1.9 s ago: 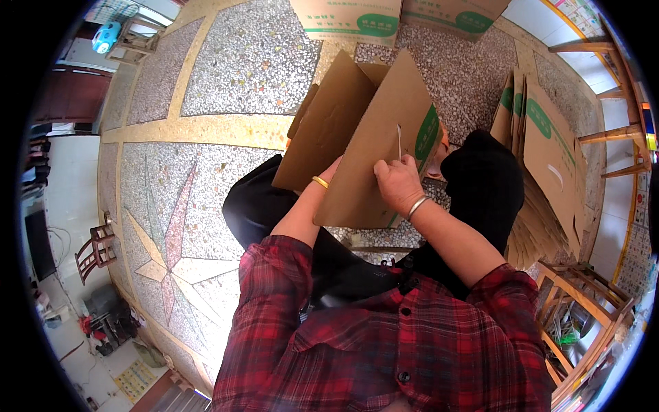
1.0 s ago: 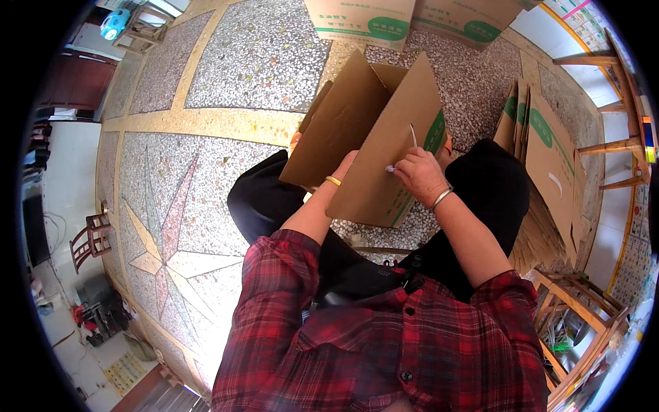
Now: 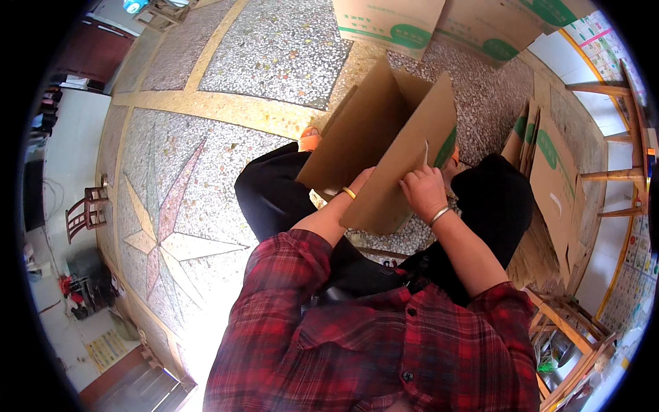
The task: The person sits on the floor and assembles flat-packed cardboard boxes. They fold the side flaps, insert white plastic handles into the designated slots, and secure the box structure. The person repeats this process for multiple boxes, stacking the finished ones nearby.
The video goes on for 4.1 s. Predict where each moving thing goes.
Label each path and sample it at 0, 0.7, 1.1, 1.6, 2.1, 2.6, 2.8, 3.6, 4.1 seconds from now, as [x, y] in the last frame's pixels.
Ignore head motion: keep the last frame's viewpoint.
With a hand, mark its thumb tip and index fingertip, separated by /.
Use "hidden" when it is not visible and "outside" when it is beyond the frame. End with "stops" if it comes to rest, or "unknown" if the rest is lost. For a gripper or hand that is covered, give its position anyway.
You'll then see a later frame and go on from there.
brown cardboard box with green print: [383, 144] [397, 143] [399, 140] [396, 142] [394, 148] [393, 145] [393, 148] [425, 160] [414, 152]
white plastic handle: [426, 154] [441, 157] [445, 154] [439, 157] [436, 165] [444, 158] [449, 162] [460, 166] [447, 159]
left hand: [394, 177]/[400, 174] [402, 182]/[406, 177] [406, 179]/[404, 173] [402, 182]/[406, 177] [407, 189]/[410, 184] [405, 194]/[409, 185] [415, 182]/[424, 174] [411, 194]/[422, 175] [399, 189]/[410, 184]
right hand: [404, 184]/[411, 183] [414, 185]/[420, 185] [419, 184]/[418, 181] [419, 188]/[416, 184] [417, 192]/[416, 190] [431, 187]/[431, 186] [438, 191]/[438, 190] [443, 195]/[445, 194] [435, 192]/[437, 193]

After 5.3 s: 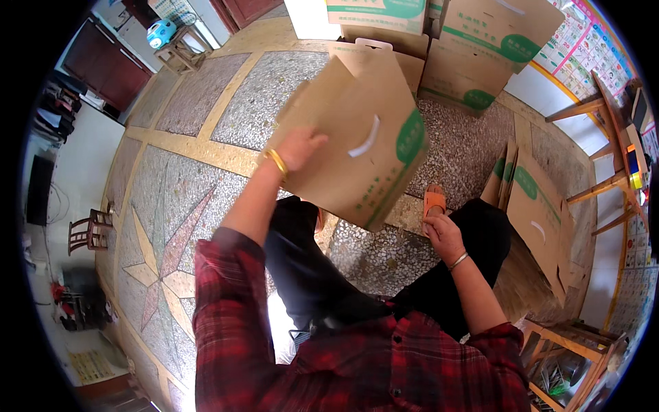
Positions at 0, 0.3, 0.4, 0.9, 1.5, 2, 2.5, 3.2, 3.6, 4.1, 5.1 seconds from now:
brown cardboard box with green print: [352, 139] [301, 97] [283, 87] [266, 98] stops
white plastic handle: [368, 140] [323, 107] [303, 105] [273, 98] stops
brown cardboard box with green print: [396, 54] [396, 54] [396, 54] [396, 54] [396, 54] [350, 48] [338, 40] [330, 40] [337, 40] [320, 64] [299, 122]
left hand: [324, 140]/[320, 135] [292, 104]/[288, 102] [284, 102]/[282, 101] [255, 113]/[246, 95] [343, 135]/[343, 130] [355, 136]/[358, 134] [356, 137]/[358, 136] [336, 123]/[336, 126] [326, 138]/[326, 132] [318, 152]/[319, 150] [310, 176]/[307, 169]
right hand: [429, 226]/[427, 221] [421, 228]/[419, 223] [411, 229]/[408, 224] [399, 210]/[397, 206] [399, 135]/[396, 121] [411, 72]/[412, 64] [396, 84]/[400, 85] [341, 146]/[341, 139] [375, 123]/[369, 104] [362, 158]/[358, 134] [416, 108]/[427, 84]

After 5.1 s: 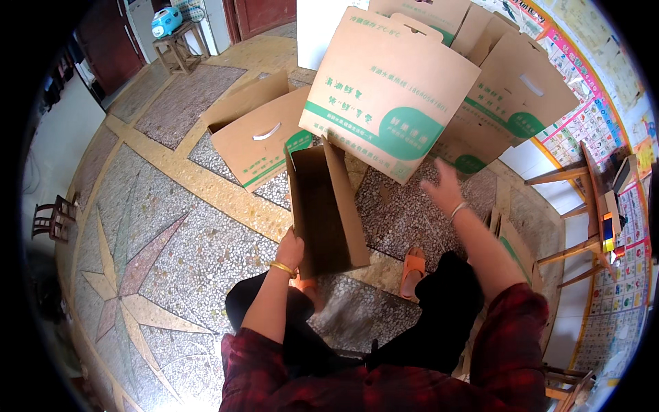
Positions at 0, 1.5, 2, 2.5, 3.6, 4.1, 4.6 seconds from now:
brown cardboard box with green print: [324, 208] [308, 211] [319, 210] [319, 210] [343, 235] [342, 250] [292, 233]
brown cardboard box with green print and handle: [389, 95] [424, 159] [447, 181] [442, 202] stops
left hand: [298, 237]/[294, 226] [277, 235]/[272, 230] [287, 234]/[281, 225] [285, 233]/[278, 223] [299, 253]/[299, 242] [281, 249]/[282, 231] [272, 221]/[271, 218]
right hand: [424, 184]/[438, 159] [491, 207]/[492, 197] [499, 232]/[501, 226] [481, 247]/[480, 244] [410, 273]/[402, 253] [385, 272]/[384, 265] [324, 239]/[330, 235]

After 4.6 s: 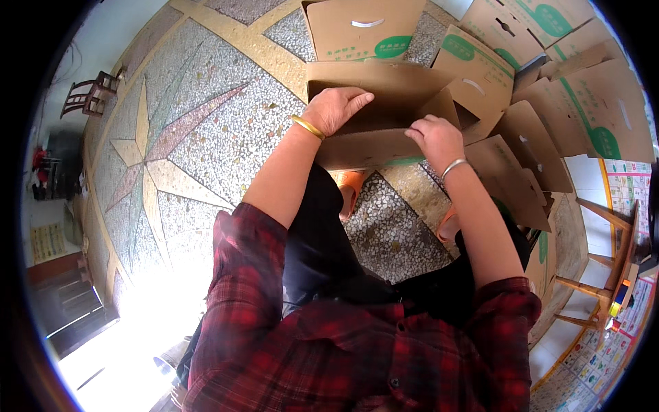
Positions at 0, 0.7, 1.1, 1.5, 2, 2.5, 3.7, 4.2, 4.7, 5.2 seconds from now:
brown cardboard box with green print: [383, 113] [372, 109] [350, 101] [351, 96] [374, 95] [365, 127] [376, 135] [381, 134] [373, 137] [375, 136]
left hand: [367, 93]/[361, 93] [327, 91]/[326, 92] [257, 68]/[269, 70] [209, 54]/[231, 52] [202, 43]/[227, 41] [272, 116]/[280, 114] [273, 249]/[269, 245] [279, 254]/[272, 253] [275, 256]/[271, 260] [265, 250]/[262, 253]
right hand: [411, 133]/[417, 133] [406, 101]/[409, 94] [469, 109]/[483, 97] [484, 90]/[475, 86] [522, 99]/[506, 88] [465, 167]/[464, 161] [470, 186]/[478, 189] [470, 190]/[473, 188] [456, 187]/[460, 187] [461, 191]/[462, 187]

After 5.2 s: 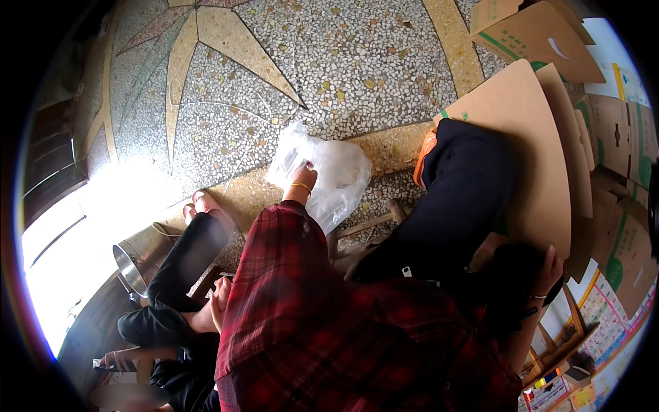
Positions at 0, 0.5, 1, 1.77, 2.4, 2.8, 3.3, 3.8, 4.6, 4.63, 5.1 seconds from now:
brown cardboard box with green print: [525, 152] [525, 152] [524, 147] [534, 162] [539, 179] [539, 161] [555, 184] [587, 219] [585, 228] [583, 223] [583, 187]
white plastic handle: hidden hidden hidden hidden [418, 78] [579, 175] [578, 193] [568, 242] [541, 241] [538, 239] [542, 220]
translucent plastic handle backing strip: hidden hidden hidden hidden hidden [577, 190] [574, 214] [567, 241] [571, 215] [568, 211] hidden
left hand: [314, 167]/[308, 168] [340, 185]/[334, 175] [354, 178]/[341, 183] [330, 183]/[325, 181] [409, 109]/[403, 110] [564, 197]/[564, 186] [568, 217]/[565, 209] [549, 237]/[554, 236] [559, 214]/[570, 204] [553, 212]/[565, 201] [556, 177]/[551, 166]
right hand: [552, 249]/[550, 244] [553, 250]/[551, 246] [556, 247]/[553, 242] [543, 247]/[542, 241] [548, 232]/[552, 223] [560, 222]/[565, 214] [567, 244]/[577, 244] [570, 259]/[569, 249] [542, 243]/[535, 240] [538, 241]/[532, 237] [541, 224]/[536, 223]

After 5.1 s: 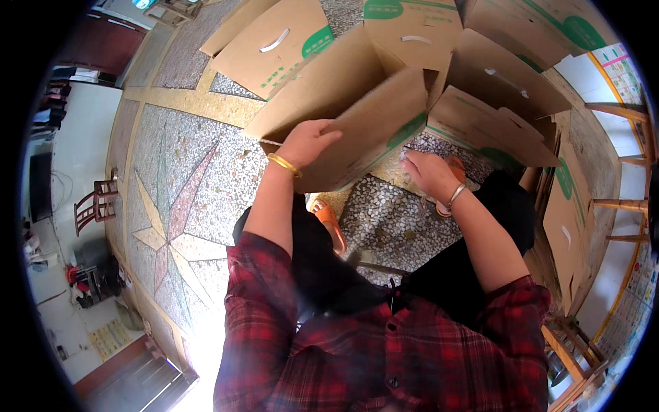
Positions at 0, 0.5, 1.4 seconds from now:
brown cardboard box with green print: [340, 111] [304, 123] [272, 131]
white plastic handle: [406, 157] [374, 131] [334, 122]
left hand: [338, 137]/[337, 130] [286, 137]/[293, 131] [270, 156]/[278, 143]
right hand: [404, 164]/[410, 165] [376, 137]/[379, 132] [337, 129]/[344, 123]

